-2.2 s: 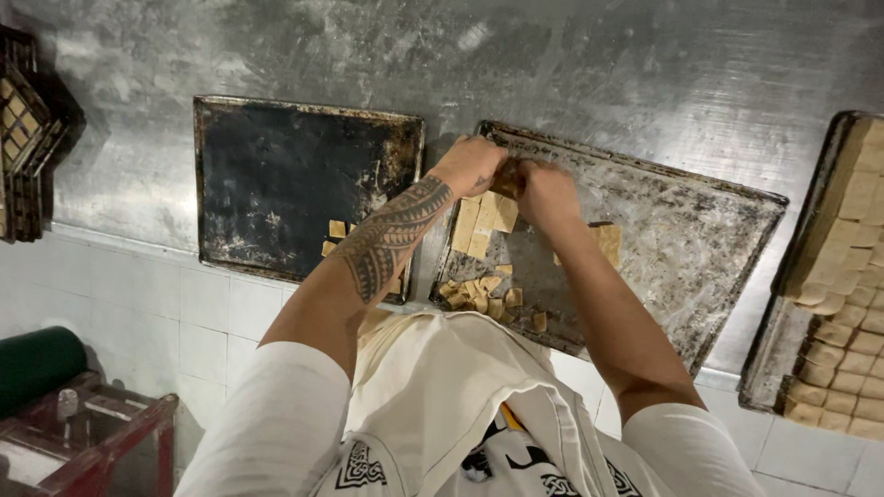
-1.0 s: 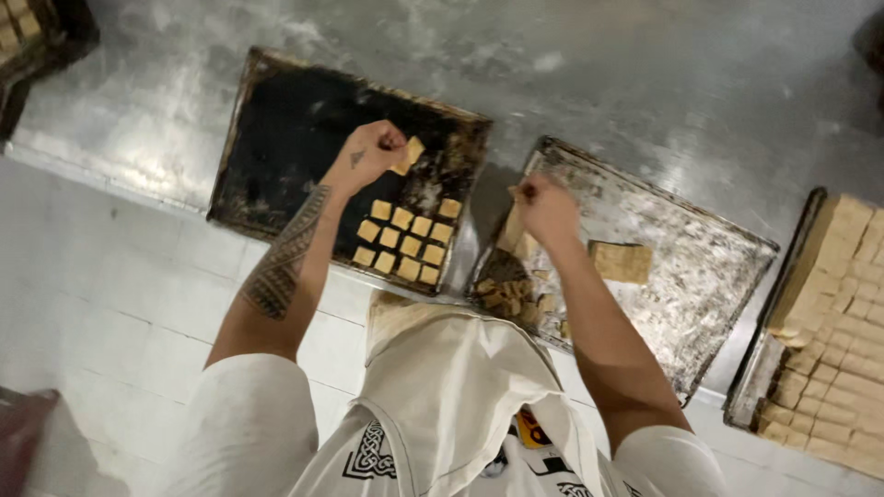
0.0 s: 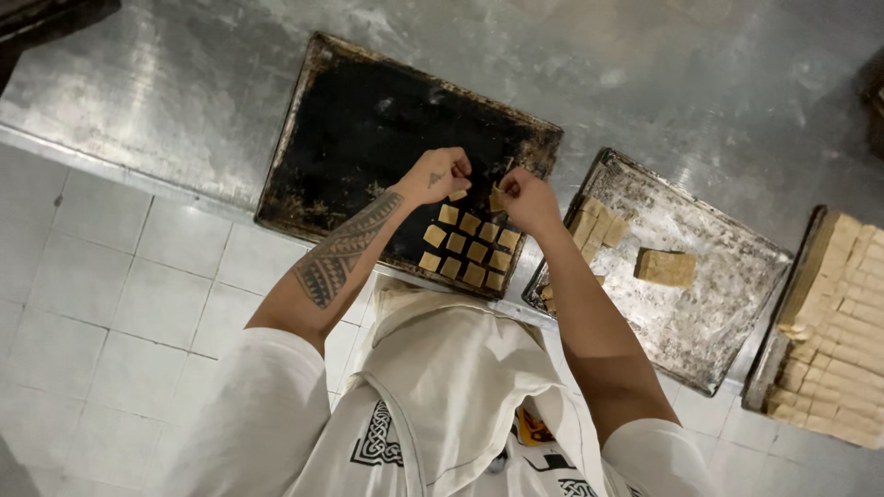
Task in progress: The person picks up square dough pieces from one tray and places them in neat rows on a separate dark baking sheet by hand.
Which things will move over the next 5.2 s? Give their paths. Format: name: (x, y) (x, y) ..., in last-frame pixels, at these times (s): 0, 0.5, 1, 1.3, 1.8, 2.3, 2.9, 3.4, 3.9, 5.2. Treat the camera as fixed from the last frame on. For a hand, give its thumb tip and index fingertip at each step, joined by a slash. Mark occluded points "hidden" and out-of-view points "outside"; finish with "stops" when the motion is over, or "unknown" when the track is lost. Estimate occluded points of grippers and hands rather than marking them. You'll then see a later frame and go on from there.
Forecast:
square dough piece: (457, 195) (457, 199) (457, 203) (457, 205) (453, 180) (449, 151) stops
square dough piece: (496, 200) (502, 208) (498, 207) (498, 171) stops
small stack of dough pieces: (615, 231) (615, 231) (615, 231) (615, 231) (615, 231) (603, 201) (600, 208) (602, 208) (601, 210) (492, 108)
left hand: (470, 184)/(467, 173) (459, 201)/(467, 179) (449, 204)/(457, 190) (457, 205)/(461, 186) (455, 200)/(464, 185) (539, 216)/(556, 191) (556, 227)/(561, 178) (542, 200)/(554, 164) (481, 169)/(482, 136) (475, 117)/(481, 96)
right hand: (497, 196)/(503, 187) (500, 215)/(500, 193) (494, 223)/(502, 203) (505, 218)/(517, 200) (610, 238)/(621, 232) (583, 208)/(585, 182) (574, 217)/(585, 193) (595, 219)/(595, 192) (593, 226)/(602, 208) (494, 130)/(499, 100)

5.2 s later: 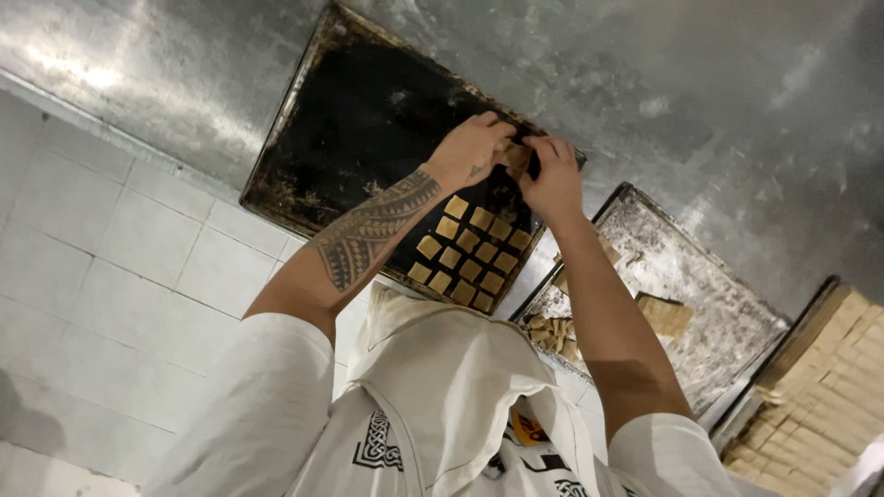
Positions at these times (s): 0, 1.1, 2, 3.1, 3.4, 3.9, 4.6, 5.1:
small stack of dough pieces: (517, 157) (516, 152) (530, 149) (513, 151) (510, 150) (516, 132) (516, 132) (527, 139)
square dough piece: hidden hidden (582, 242) hidden hidden (544, 205) stops
square dough piece: hidden hidden hidden hidden hidden (515, 114) (499, 198) (507, 186)
square dough piece: hidden hidden hidden hidden hidden (538, 126) (517, 202) (526, 194)
left hand: (497, 154)/(507, 133) (480, 154)/(481, 143) (506, 205)/(505, 201) (493, 154)/(503, 132) (496, 153)/(499, 139) (507, 109)/(499, 110) (492, 192)/(500, 175) (504, 140)/(518, 121)
right hand: (515, 172)/(526, 142) (518, 166)/(527, 155) (560, 223)/(573, 207) (523, 189)/(531, 160) (520, 164)/(522, 140) (538, 131)/(546, 126) (524, 209)/(530, 180) (532, 154)/(540, 136)

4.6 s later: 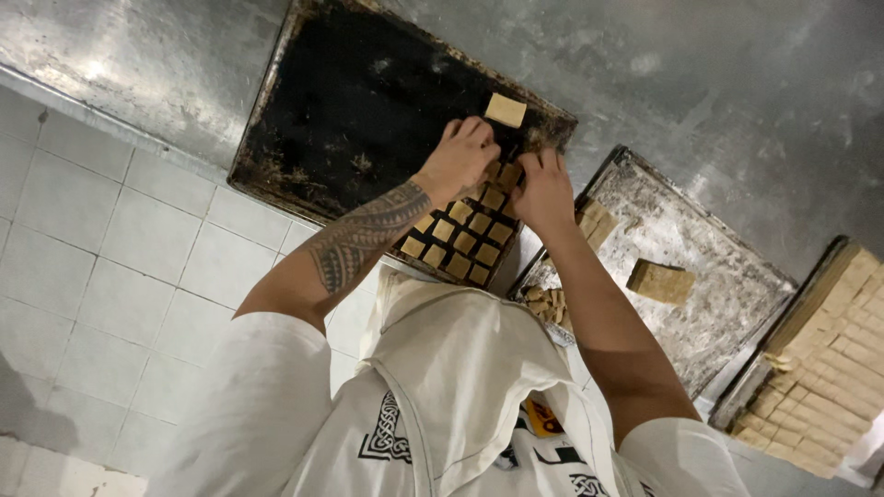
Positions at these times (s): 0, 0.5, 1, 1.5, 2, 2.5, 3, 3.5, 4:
small stack of dough pieces: (506, 109) (519, 116) (519, 108) (519, 98) (519, 98) (519, 98) (519, 98) (507, 92) (494, 92)
square dough piece: hidden hidden hidden (520, 101) (465, 145) (467, 136) (461, 151) stops
square dough piece: hidden hidden hidden (534, 115) (541, 141) (534, 144) (535, 154) (540, 158) (544, 162)
left hand: (485, 174)/(492, 156) (495, 120)/(510, 100) (501, 109)/(499, 112) (517, 90)/(512, 90) (474, 135)/(472, 126) (463, 146)/(472, 124) (482, 120)/(499, 83) (477, 98)/(485, 82) (486, 80)/(478, 77)
right hand: (518, 192)/(523, 162) (525, 135)/(533, 115) (530, 123)/(530, 115) (534, 124)/(539, 121) (545, 140)/(552, 142) (548, 142)/(552, 137) (531, 162)/(538, 137) (514, 113)/(512, 90) (534, 98)/(541, 96)

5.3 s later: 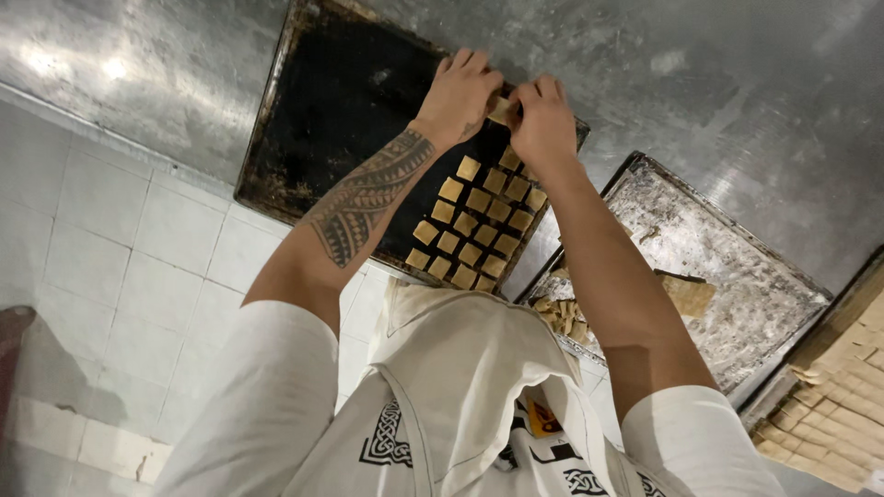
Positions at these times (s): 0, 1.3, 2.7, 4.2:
square dough piece: hidden (571, 119) hidden (551, 161)
square dough piece: hidden hidden (494, 118) (536, 152)
left hand: (485, 96)/(493, 82) (482, 139)/(486, 142) (475, 102)/(467, 96) (562, 282)/(579, 267)
right hand: (515, 114)/(515, 101) (576, 123)/(581, 121) (504, 114)/(512, 105) (588, 300)/(597, 288)

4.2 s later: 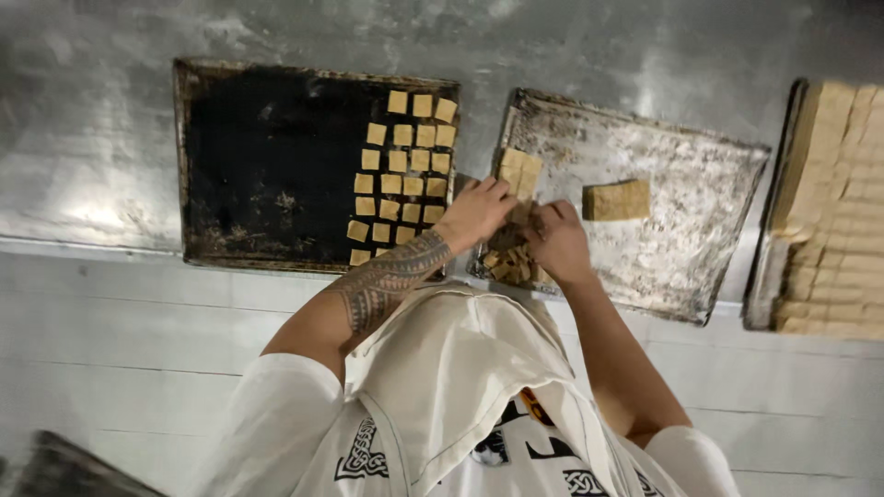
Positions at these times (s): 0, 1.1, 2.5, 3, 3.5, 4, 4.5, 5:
square dough piece: hidden (392, 115) (327, 83) stops
square dough piece: hidden hidden hidden hidden hidden (400, 190) (300, 208) (329, 214)
square dough piece: hidden hidden hidden hidden hidden (506, 200) (382, 209) (358, 212)
left hand: (502, 221)/(513, 201) (381, 103)/(379, 106) (452, 201)/(449, 202) (446, 169)/(459, 151) (449, 160)/(454, 156) (410, 167)/(415, 159) (320, 201)/(316, 199) (343, 220)/(339, 202)
right hand: (531, 230)/(535, 215) (502, 226)/(510, 200) (510, 221)/(517, 208) (486, 184)/(479, 154) (475, 160)/(474, 147) (534, 163)/(529, 165) (398, 197)/(411, 192) (376, 209)/(376, 192)

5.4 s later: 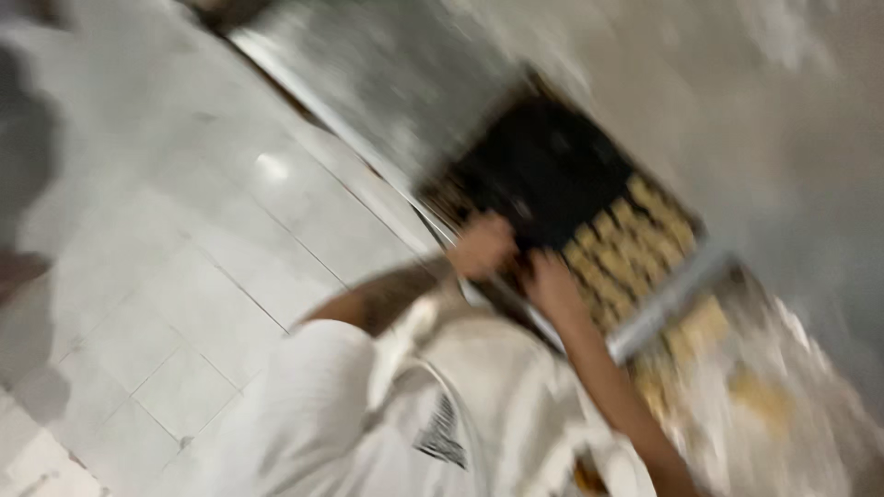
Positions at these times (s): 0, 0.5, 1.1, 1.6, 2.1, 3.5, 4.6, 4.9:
square dough piece: (509, 266) (509, 277) (454, 236) (454, 236) (454, 236) (454, 236) (454, 236) hidden
square dough piece: (503, 260) (462, 244) (462, 244) (462, 244) (462, 244) (462, 244) (462, 244) hidden
square dough piece: hidden hidden hidden hidden (598, 288) (502, 265) (485, 234) hidden
square dough piece: hidden hidden hidden hidden hidden (531, 266) (500, 245) hidden
left hand: (509, 264)/(515, 251) (518, 270)/(522, 256) (562, 274)/(570, 259) (581, 312)/(599, 308) (595, 289)/(584, 284) (509, 251)/(519, 243) (621, 330)/(637, 320) (610, 315)/(618, 308)
right hand: (523, 272)/(530, 261) (594, 315)/(605, 310) (646, 339)/(657, 336) (601, 342)/(615, 318) (603, 327)/(609, 318) (533, 275)/(545, 253) (640, 345)/(648, 331) (612, 335)/(625, 321)

